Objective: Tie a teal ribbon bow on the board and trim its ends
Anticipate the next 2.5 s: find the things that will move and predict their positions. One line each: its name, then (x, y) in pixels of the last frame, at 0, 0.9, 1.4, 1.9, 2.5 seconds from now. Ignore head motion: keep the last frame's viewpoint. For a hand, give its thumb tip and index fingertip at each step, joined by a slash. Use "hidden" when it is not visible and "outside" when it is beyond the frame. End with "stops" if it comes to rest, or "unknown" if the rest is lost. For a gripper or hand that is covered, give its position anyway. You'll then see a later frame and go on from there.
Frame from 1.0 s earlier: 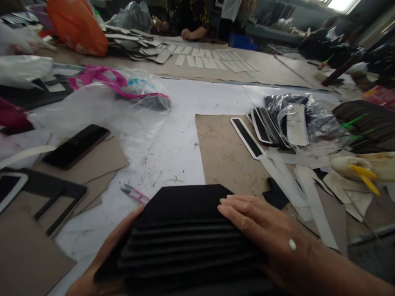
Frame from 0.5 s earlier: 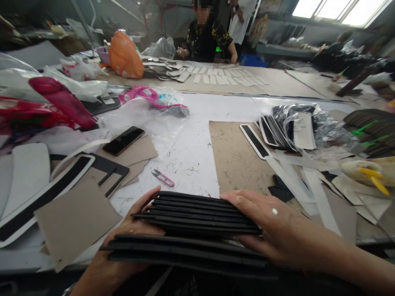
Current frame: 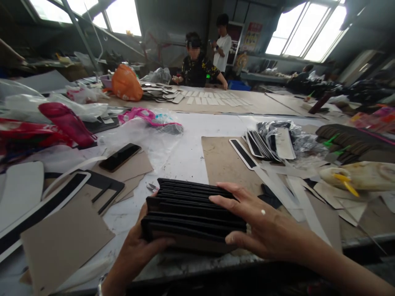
left hand: (172, 233)/(165, 208) (139, 232)/(148, 206) (140, 186)/(163, 169) (162, 201)/(165, 184) (163, 199)/(166, 184)
right hand: (225, 237)/(211, 199) (237, 225)/(204, 229) (234, 225)/(204, 227) (229, 226)/(203, 222) (223, 250)/(200, 236)

